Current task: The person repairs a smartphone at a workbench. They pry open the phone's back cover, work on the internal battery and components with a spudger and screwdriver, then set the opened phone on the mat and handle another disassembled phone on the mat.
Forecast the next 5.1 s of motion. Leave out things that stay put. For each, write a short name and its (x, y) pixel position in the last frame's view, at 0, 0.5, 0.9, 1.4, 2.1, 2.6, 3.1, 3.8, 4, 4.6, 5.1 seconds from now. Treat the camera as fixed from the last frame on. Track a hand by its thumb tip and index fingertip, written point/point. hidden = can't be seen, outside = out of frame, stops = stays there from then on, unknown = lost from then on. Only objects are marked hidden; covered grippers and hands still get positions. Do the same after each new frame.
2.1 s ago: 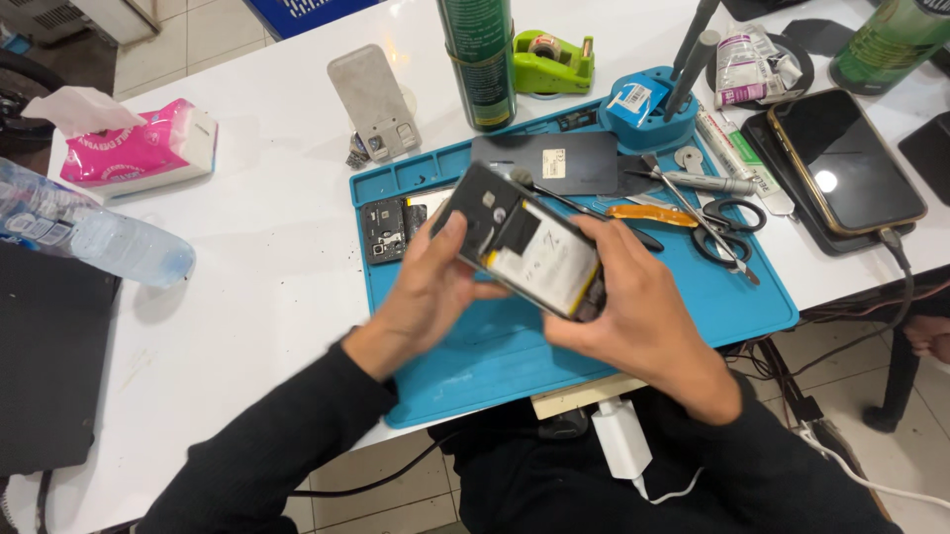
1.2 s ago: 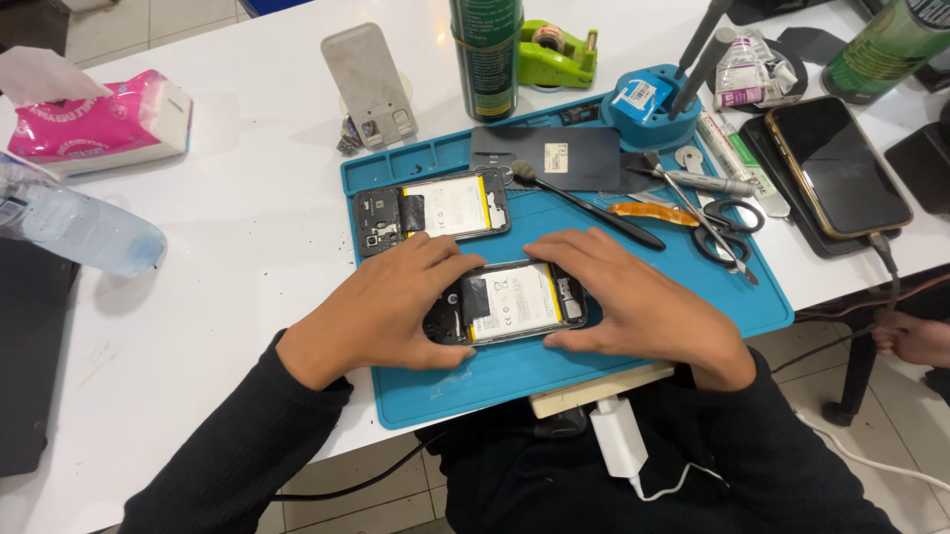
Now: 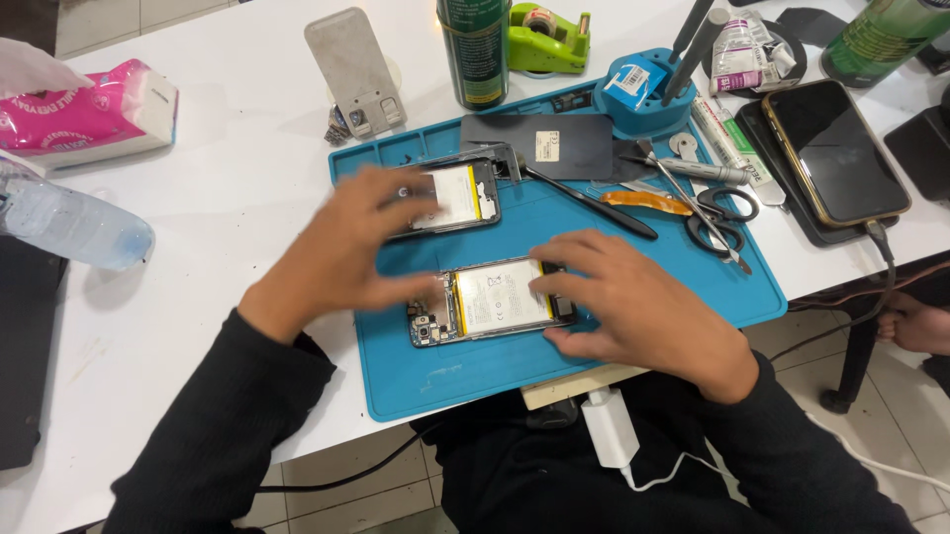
black inner back frame of phone: (442, 190) (439, 189) (439, 189) (439, 189) (439, 189) (439, 189) (439, 189) (450, 200) (500, 243) (530, 171) (452, 217)
small thin metal strip: hidden hidden hidden hidden hidden hidden hidden (604, 241) (623, 296) (617, 276) (529, 258)
left hand: (439, 292)/(440, 216) (451, 332)/(477, 281) (452, 326)/(476, 283) (461, 337)/(476, 289) (459, 341)/(474, 297) (460, 339)/(472, 298) (447, 332)/(457, 273) (424, 264)/(416, 182) (464, 306)/(466, 214) (492, 243)/(482, 143) (414, 282)/(415, 190)
right hand: (552, 336)/(538, 292) (558, 315)/(551, 291) (584, 315)/(566, 290) (584, 318)/(563, 290) (557, 333)/(542, 300) (540, 325)/(545, 322) (543, 312)/(542, 296) (639, 256)/(632, 238) (663, 311)/(657, 291) (656, 297)/(647, 275) (566, 267)/(560, 250)

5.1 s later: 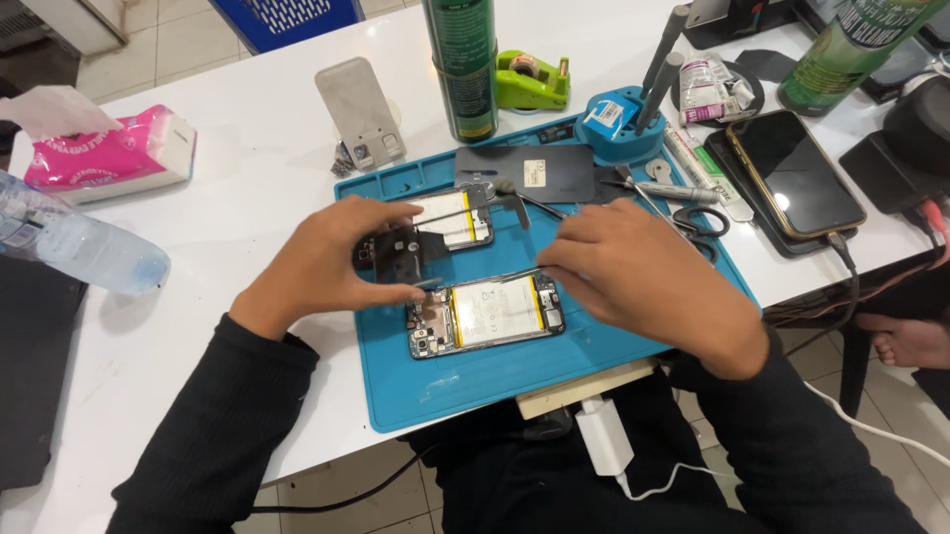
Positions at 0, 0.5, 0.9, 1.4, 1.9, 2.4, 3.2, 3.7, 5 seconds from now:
black inner back frame of phone: (448, 240) (433, 196) (412, 168) (395, 178) stops
left hand: (414, 301)/(415, 216) (407, 253)/(395, 177) (397, 219)/(377, 145) (403, 218)/(389, 154) (394, 218)/(390, 160) (396, 219)/(392, 162) (395, 219)/(396, 163) (395, 220)/(400, 173) (402, 217)/(406, 187)
right hand: (554, 281)/(548, 266) (521, 188)/(535, 184) (440, 129)/(442, 134) (415, 175)/(410, 180) (412, 190)/(410, 193) (409, 191)/(405, 195) (401, 194)/(402, 199) stops

